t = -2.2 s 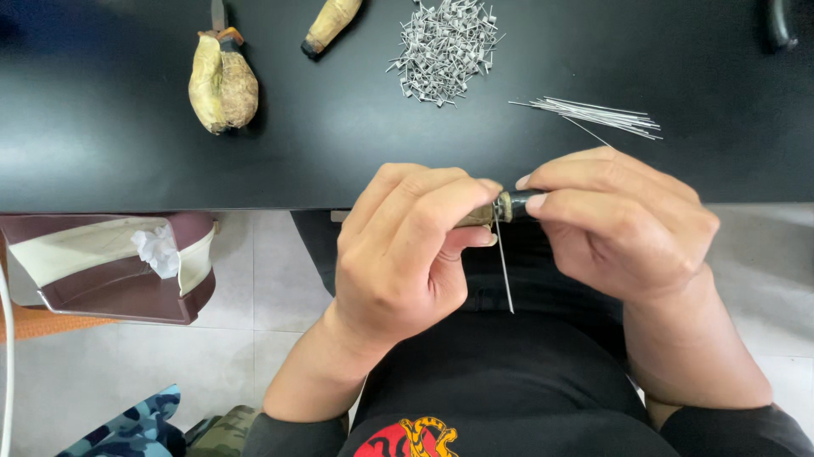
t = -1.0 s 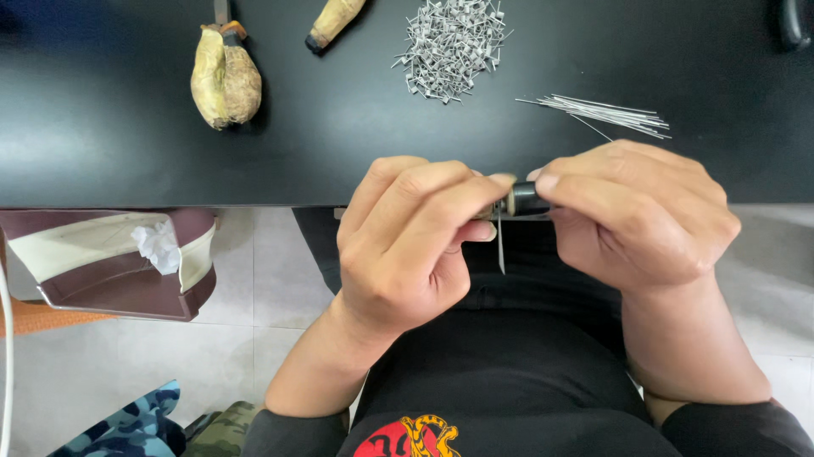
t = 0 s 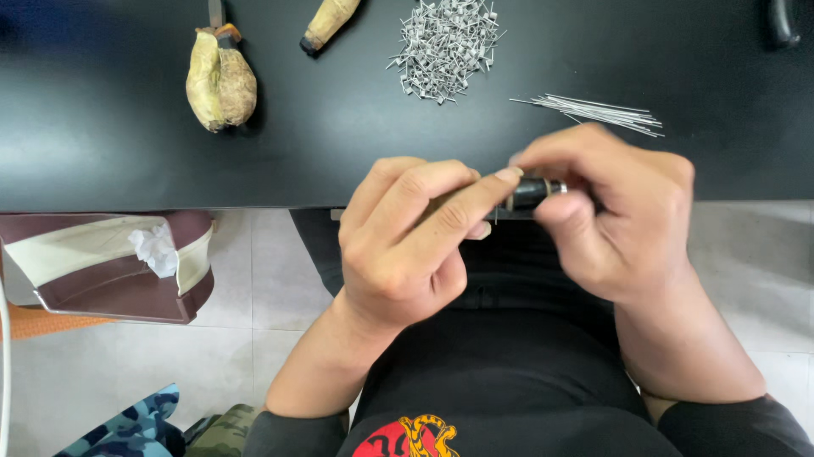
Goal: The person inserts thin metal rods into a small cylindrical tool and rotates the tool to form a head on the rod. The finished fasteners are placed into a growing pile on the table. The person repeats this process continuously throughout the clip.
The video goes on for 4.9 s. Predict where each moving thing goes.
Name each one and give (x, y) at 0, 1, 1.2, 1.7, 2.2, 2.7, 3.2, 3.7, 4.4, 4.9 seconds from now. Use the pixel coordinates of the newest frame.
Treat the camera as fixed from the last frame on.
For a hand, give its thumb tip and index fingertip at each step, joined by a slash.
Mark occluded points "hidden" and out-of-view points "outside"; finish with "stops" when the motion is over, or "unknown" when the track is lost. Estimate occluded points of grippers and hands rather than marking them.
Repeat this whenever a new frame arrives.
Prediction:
wooden-handled tool with metal pin: (463, 203) (398, 142) (388, 133) (426, 167) (468, 243) (469, 242) (455, 203) (471, 245) (479, 237) (490, 227)
black cylindrical winding tool: (534, 192) hidden hidden (618, 127) (602, 146) (584, 167) (564, 191) (536, 255) (531, 235) (544, 223)
thin metal rod: hidden hidden hidden hidden (498, 254) (497, 255) (483, 149) (497, 248) (516, 192) (524, 285)
left hand: (460, 180)/(507, 174) (429, 107)/(413, 93) (412, 99)/(398, 87) (428, 161)/(456, 141) (476, 240)/(520, 200) (474, 254)/(516, 209) (450, 203)/(483, 167) (484, 244)/(512, 230) (486, 237)/(513, 212) (495, 234)/(491, 225)
right hand: (552, 206)/(519, 169) (566, 125)/(598, 67) (563, 107)/(578, 114) (572, 103)/(573, 119) (515, 213)/(510, 248) (527, 229)/(510, 248) (535, 186)/(556, 180) (534, 226)/(519, 198) (551, 265)/(518, 263) (565, 184)/(557, 216)

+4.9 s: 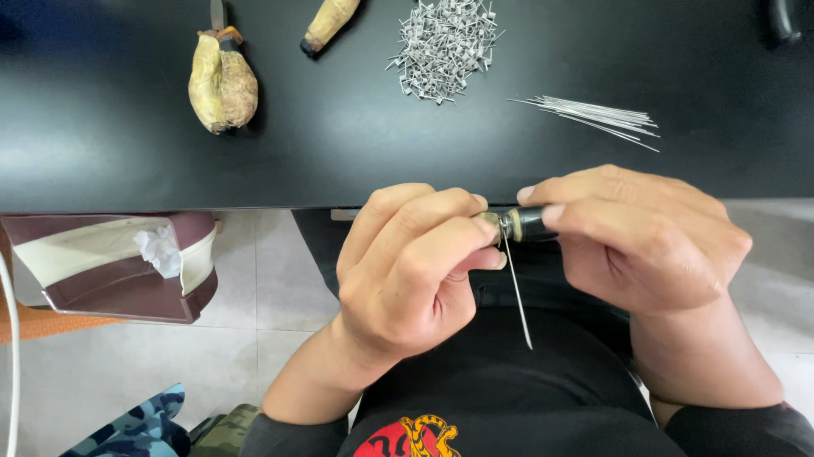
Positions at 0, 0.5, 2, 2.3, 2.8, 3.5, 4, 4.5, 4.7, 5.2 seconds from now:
wooden-handled tool with metal pin: (481, 227) (475, 214) (465, 200) (469, 193) (435, 144) (411, 136) (468, 226) (468, 248) (468, 249) (458, 203)
black cylindrical winding tool: (538, 223) (528, 204) (530, 187) (529, 182) (586, 123) (602, 168) (618, 214) (591, 196) (582, 189) (559, 174)
thin metal rod: (516, 286) (489, 241) hidden (494, 182) (466, 131) hidden hidden hidden hidden hidden
thin metal rod: hidden hidden hidden hidden hidden hidden (520, 224) (502, 265) (498, 269) (480, 149)
left hand: (486, 234)/(482, 225) (468, 191)/(502, 179) (446, 180)/(502, 168) (456, 183)/(469, 201) (447, 140)/(449, 134) (424, 132)/(429, 93) (476, 229)/(509, 175) (483, 257)/(521, 195) (484, 259)/(518, 198) (455, 201)/(487, 165)
right hand: (558, 184)/(550, 216) (536, 183)/(542, 204) (553, 157)/(553, 230) (537, 176)/(520, 198) (570, 137)/(566, 120) (569, 91)/(579, 112) (526, 203)/(537, 209) (530, 226)/(515, 254) (531, 239)/(514, 259) (554, 186)/(552, 150)

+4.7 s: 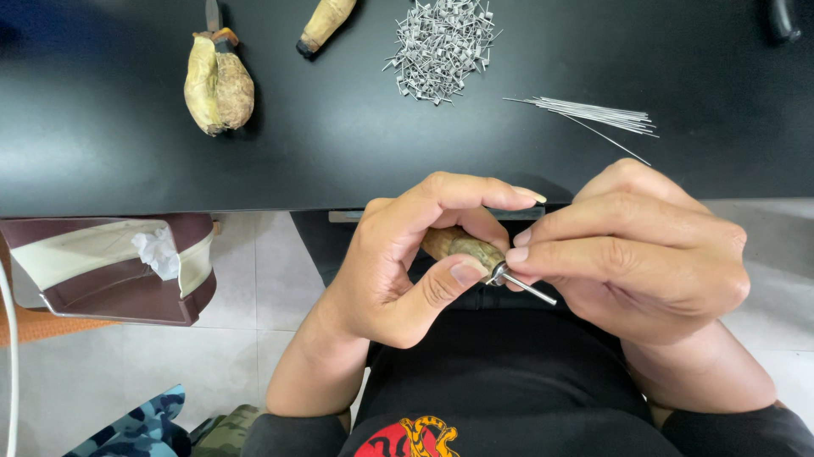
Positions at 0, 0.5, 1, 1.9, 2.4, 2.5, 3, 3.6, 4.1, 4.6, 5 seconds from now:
wooden-handled tool with metal pin: (467, 251) (457, 205) (455, 205) (468, 212) (475, 216) (475, 215) (475, 214) (475, 209) (475, 206) (411, 137) (400, 114)
black cylindrical winding tool: (582, 190) (559, 174) (554, 184) (540, 212) (535, 202) (538, 208) (534, 199) (537, 200) (535, 194) (647, 110) (639, 114)
thin metal rod: (497, 272) (479, 150) (480, 152) (488, 165) (492, 172) (493, 177) (497, 200) (500, 197) (502, 195) hidden hidden
left hand: (483, 262)/(517, 199) (453, 204)/(486, 166) (448, 190)/(485, 168) (467, 198)/(502, 196) (466, 202)/(479, 203) (459, 190)/(518, 179) (468, 204)/(486, 194) (447, 182)/(513, 170) (473, 196)/(466, 234) (448, 116)/(426, 98) (408, 104)/(405, 84)
right hand: (531, 241)/(514, 261) (554, 187)/(552, 150) (541, 182)/(561, 186) (568, 208)/(557, 225) (551, 217)/(541, 196) (565, 178)/(568, 244) (558, 197)/(543, 200) (559, 165)/(570, 241) (553, 177)/(543, 234) (615, 118)/(613, 81) (569, 91)/(580, 114)

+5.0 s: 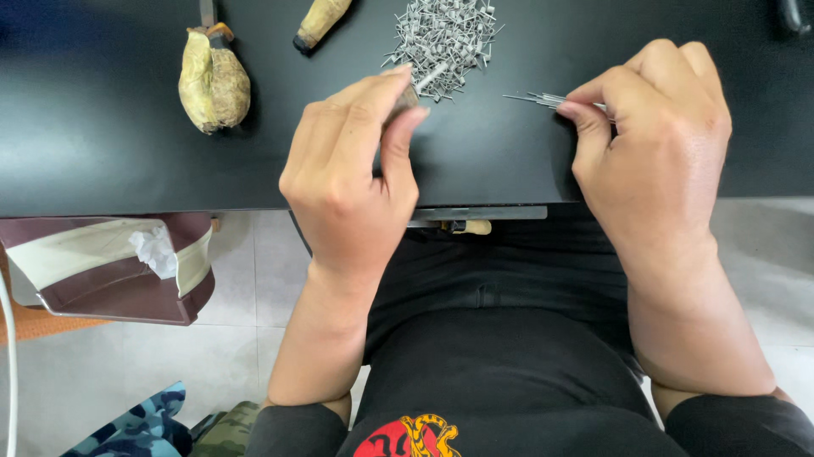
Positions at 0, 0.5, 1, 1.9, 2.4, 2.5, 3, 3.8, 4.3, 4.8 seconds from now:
wooden-handled tool with metal pin: (399, 109) (412, 149) (424, 165) (469, 242) (449, 198) (452, 198) (462, 213) (460, 233) hidden hidden
black cylindrical winding tool: (644, 109) (632, 114) (622, 118) (589, 161) (569, 187) (554, 189) (539, 206) (546, 218) (540, 216) (543, 207)
thin metal rod: hidden hidden hidden (500, 261) (479, 147) (481, 148) (496, 172) (504, 264) (500, 251) (503, 220)
left hand: (408, 100)/(405, 79) (419, 148)/(434, 108) (427, 161)/(461, 123) (485, 251)/(525, 194) (448, 192)/(480, 162) (452, 193)/(484, 163) (474, 209)/(495, 186) (472, 205)/(520, 197) (458, 201)/(512, 189) (460, 194)/(500, 196)
right hand: (571, 86)/(583, 109) (563, 82)/(575, 108) (569, 95)/(569, 113) (537, 226)/(519, 255) (532, 209)/(545, 168) (532, 202)/(523, 165) (534, 187)/(518, 213) (575, 214)/(543, 233) (574, 199)/(569, 247) (577, 196)/(571, 237)

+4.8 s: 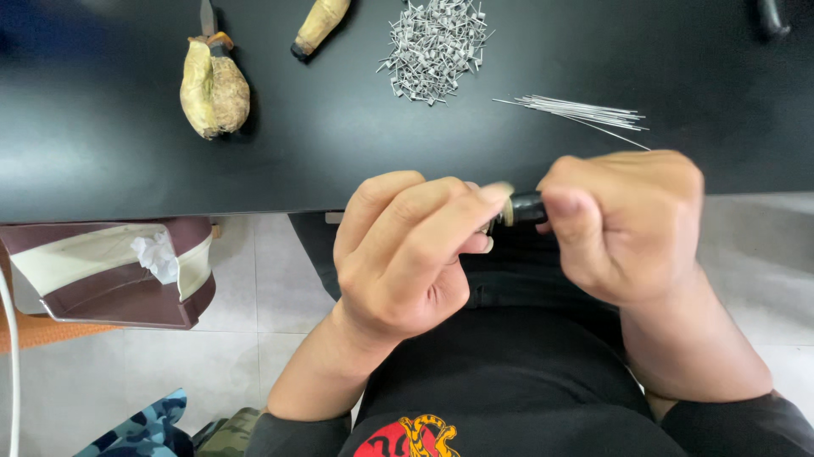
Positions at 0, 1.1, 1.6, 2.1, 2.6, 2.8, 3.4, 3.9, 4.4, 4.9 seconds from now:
wooden-handled tool with metal pin: hidden (458, 198) (424, 176) (380, 133) (413, 172) (440, 198) (465, 260) (458, 215) (457, 210) (468, 224)
black cylindrical winding tool: (534, 207) (518, 181) (606, 120) (613, 123) (619, 126) (619, 147) (610, 155) (602, 162) (544, 202) (524, 207)
thin metal rod: (495, 220) (484, 182) (460, 161) hidden hidden hidden hidden hidden hidden hidden
thin metal rod: hidden hidden hidden hidden hidden hidden (498, 280) (498, 158) (489, 168) (501, 266)
left hand: (452, 195)/(490, 195) (452, 197)/(450, 221) (440, 178)/(414, 159) (405, 96)/(392, 83) (427, 172)/(442, 122) (451, 201)/(476, 154) (476, 269)/(519, 208) (464, 202)/(493, 182) (463, 204)/(488, 183) (466, 224)/(471, 209)
right hand: (565, 194)/(562, 236) (531, 157)/(545, 224) (574, 129)/(590, 115) (556, 99)/(571, 120) (570, 98)/(578, 112) (570, 135)/(568, 142) (529, 235)/(513, 270) (566, 186)/(570, 144) (549, 182)/(543, 209) (545, 191)/(537, 196)

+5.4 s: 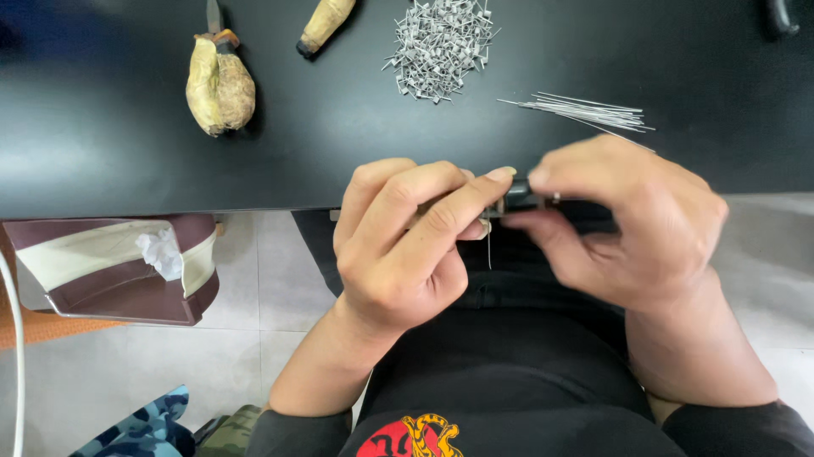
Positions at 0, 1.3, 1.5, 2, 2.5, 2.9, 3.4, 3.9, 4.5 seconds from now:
wooden-handled tool with metal pin: (458, 207) (470, 203) (459, 200) (478, 202) (402, 130) (386, 116) (422, 166) (467, 244) (467, 243)
black cylindrical winding tool: (529, 194) (529, 188) (536, 190) (539, 188) (568, 158) (589, 136) (611, 112) hidden hidden
thin metal rod: (490, 241) (492, 177) (496, 180) (506, 188) hidden hidden hidden hidden hidden
left hand: (454, 176)/(502, 174) (456, 189)/(468, 194) (451, 180)/(511, 171) (480, 194)/(466, 232) (432, 110)/(420, 96) (404, 99)/(394, 88) (433, 165)/(455, 130) (477, 250)/(520, 192) (482, 258)/(520, 197)
right hand: (506, 203)/(542, 181) (553, 198)/(536, 182) (564, 175)/(547, 217) (559, 172)/(541, 223) (569, 120)/(596, 70) (562, 92)/(575, 109) (571, 90)/(574, 100) (515, 218)/(518, 251) (542, 220)/(514, 255)

